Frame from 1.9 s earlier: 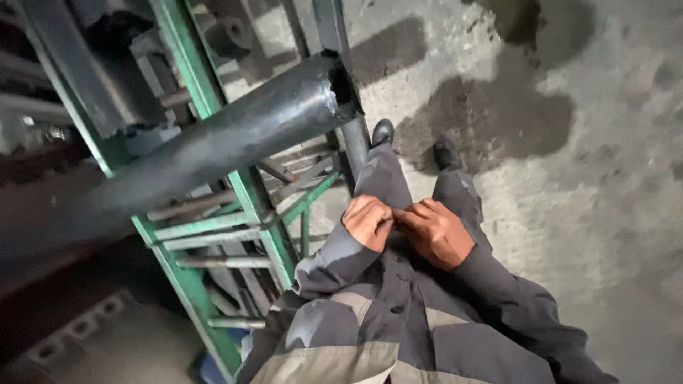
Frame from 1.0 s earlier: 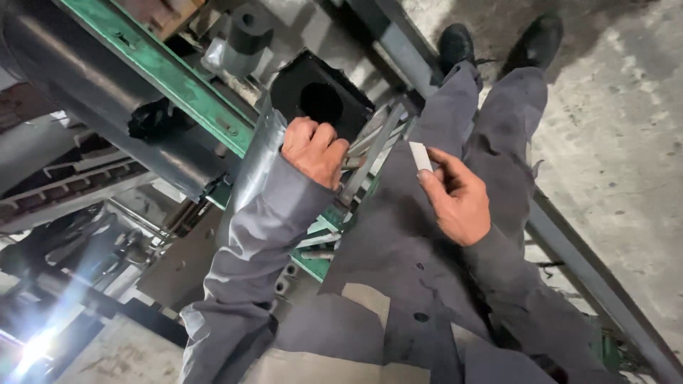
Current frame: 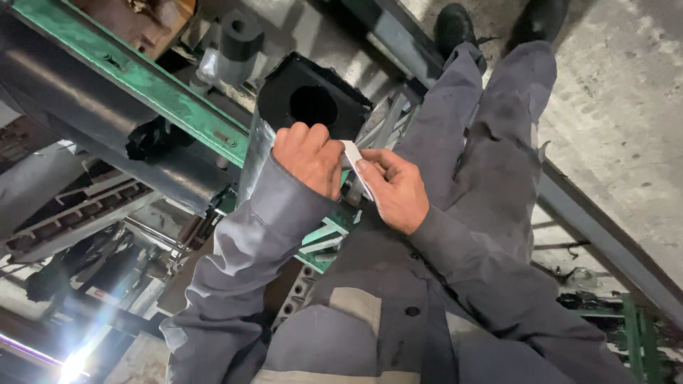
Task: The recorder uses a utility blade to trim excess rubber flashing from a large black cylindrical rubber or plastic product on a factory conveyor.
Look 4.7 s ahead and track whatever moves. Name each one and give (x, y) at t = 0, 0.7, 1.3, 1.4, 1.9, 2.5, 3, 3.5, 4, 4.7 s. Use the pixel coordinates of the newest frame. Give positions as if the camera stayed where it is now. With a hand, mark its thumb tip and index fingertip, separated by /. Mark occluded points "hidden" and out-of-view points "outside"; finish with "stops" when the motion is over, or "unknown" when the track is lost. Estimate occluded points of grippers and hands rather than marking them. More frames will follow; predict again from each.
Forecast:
utility blade: (357, 165) (356, 163) (356, 167) (354, 168) (346, 191) (406, 210) (460, 145) (371, 114) (275, 147) outside
left hand: (338, 161)/(337, 155) (339, 165)/(347, 157) (340, 168)/(348, 161) (341, 166)/(348, 160) (328, 179)/(330, 172) (273, 210)/(259, 195) (249, 118)/(246, 109) (249, 161)/(249, 157) (296, 246)/(288, 243) outside
right hand: (362, 165)/(354, 159) (360, 165)/(352, 163) (359, 168)/(353, 167) (357, 170)/(349, 170) (347, 178)/(342, 179) (409, 201)/(410, 202) (460, 156)/(460, 167) (374, 121)/(375, 125) (270, 145)/(270, 137) outside

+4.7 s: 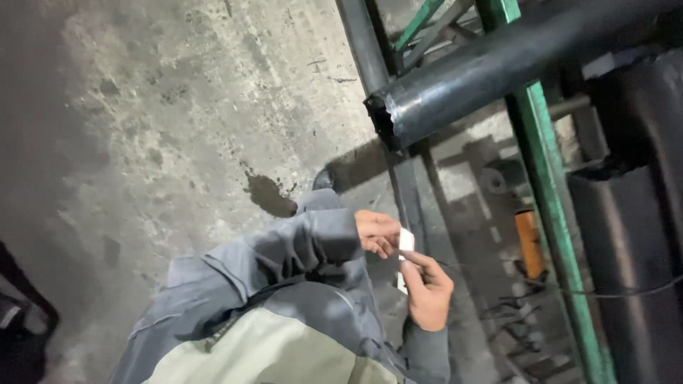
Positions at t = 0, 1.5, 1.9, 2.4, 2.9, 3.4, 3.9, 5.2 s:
utility blade: (406, 254) outside outside outside (235, 12) (227, 33) (236, 48) (237, 51)
left hand: (394, 225)/(401, 234) (242, 39)/(245, 43) (245, 44)/(255, 51) (255, 61)/(266, 72) (258, 63)/(267, 70) (258, 65)/(265, 69) (257, 64)/(261, 67) (252, 61)/(244, 61)
right hand: (405, 265)/(405, 254) outside outside outside (237, 8)/(238, 6) (228, 24)/(231, 29) (232, 43)/(241, 49) (232, 46)/(242, 46)

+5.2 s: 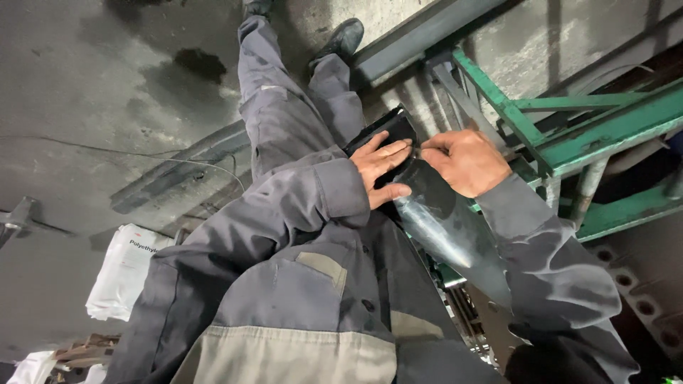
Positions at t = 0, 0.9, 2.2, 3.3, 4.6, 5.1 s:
utility blade: (419, 150) (424, 145) (422, 144) (427, 151) (426, 151) (438, 139)
left hand: (403, 194)/(408, 149) (408, 149)/(405, 141) (399, 149)/(419, 139) (405, 154)/(410, 148) (408, 151)/(412, 145) (416, 155)/(411, 151)
right hand: (426, 154)/(428, 149) (426, 148)/(426, 144) (429, 145)/(431, 144) (428, 149)/(432, 149) (428, 153)/(431, 150) (453, 139)/(453, 137)

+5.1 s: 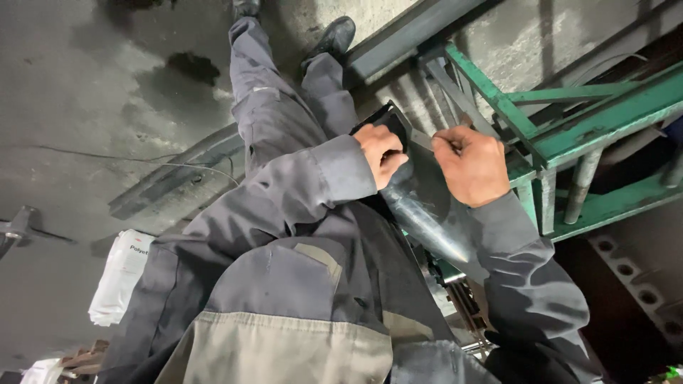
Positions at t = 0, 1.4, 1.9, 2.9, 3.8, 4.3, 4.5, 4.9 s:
utility blade: (424, 141) (417, 155) (424, 146) (426, 152) (428, 154) (423, 159) (424, 161) (432, 151)
left hand: (402, 157)/(398, 153) (404, 147)/(399, 146) (410, 161)/(402, 151) (385, 171)/(414, 145) (383, 181)/(416, 149) (383, 180)/(417, 151) (389, 177)/(417, 151) (406, 162)/(414, 149)
right hand: (438, 140)/(438, 138) (413, 156)/(414, 155) (435, 145)/(437, 145) (430, 150)/(433, 150) (432, 152)/(437, 149) (427, 159)/(432, 155) (429, 160)/(435, 156) (443, 153)/(447, 151)

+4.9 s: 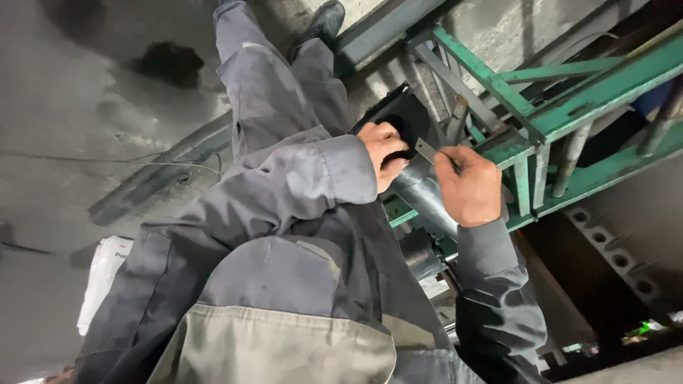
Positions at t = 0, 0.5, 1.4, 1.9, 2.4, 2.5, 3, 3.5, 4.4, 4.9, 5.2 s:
utility blade: (428, 153) (424, 154) (415, 166) (446, 151) (439, 152) (436, 150) (431, 156) (426, 158) (429, 163) (429, 165) (427, 170)
left hand: (402, 163)/(409, 150) (411, 155)/(403, 151) (412, 151)/(408, 148) (408, 173)/(417, 153) (403, 171)/(416, 155) (406, 168)/(413, 145) (407, 184)/(418, 148) (400, 197)/(417, 151) (398, 202)/(419, 157) stops
right hand: (439, 156)/(442, 153) (430, 155)/(433, 153) (419, 162)/(422, 160) (455, 153)/(459, 150) (448, 157)/(453, 153) (447, 153)/(450, 150) (440, 156)/(442, 150) (431, 162)/(437, 155) (434, 163)/(439, 157) (431, 170)/(436, 163) (427, 175)/(433, 169)

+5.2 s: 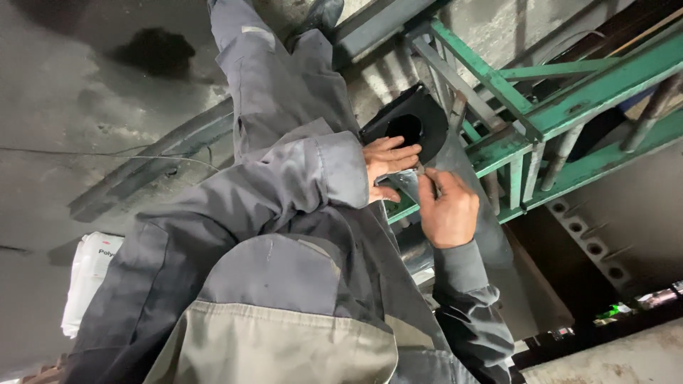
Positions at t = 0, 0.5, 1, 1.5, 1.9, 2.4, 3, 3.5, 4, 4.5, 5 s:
utility blade: (423, 172) (423, 177) (441, 199) (431, 204) (431, 204) (431, 204) (431, 204) (415, 195) (413, 200) (418, 202) (409, 204)
left hand: (393, 204)/(414, 162) (383, 204)/(415, 171) (384, 208)/(430, 177) (393, 221)/(430, 186) (382, 217)/(413, 184) (348, 223)/(392, 196) (350, 215)/(377, 192) (346, 214)/(377, 193) (347, 217)/(380, 196) (352, 212)/(381, 191) (352, 212)/(383, 192)
right hand: (423, 177)/(428, 171) (425, 182)/(431, 177) (456, 205)/(486, 191) (457, 221)/(486, 213) (449, 222)/(479, 219) (411, 230)/(432, 230) (387, 231)/(417, 220) (394, 214)/(398, 211) (393, 221)/(395, 218) stops

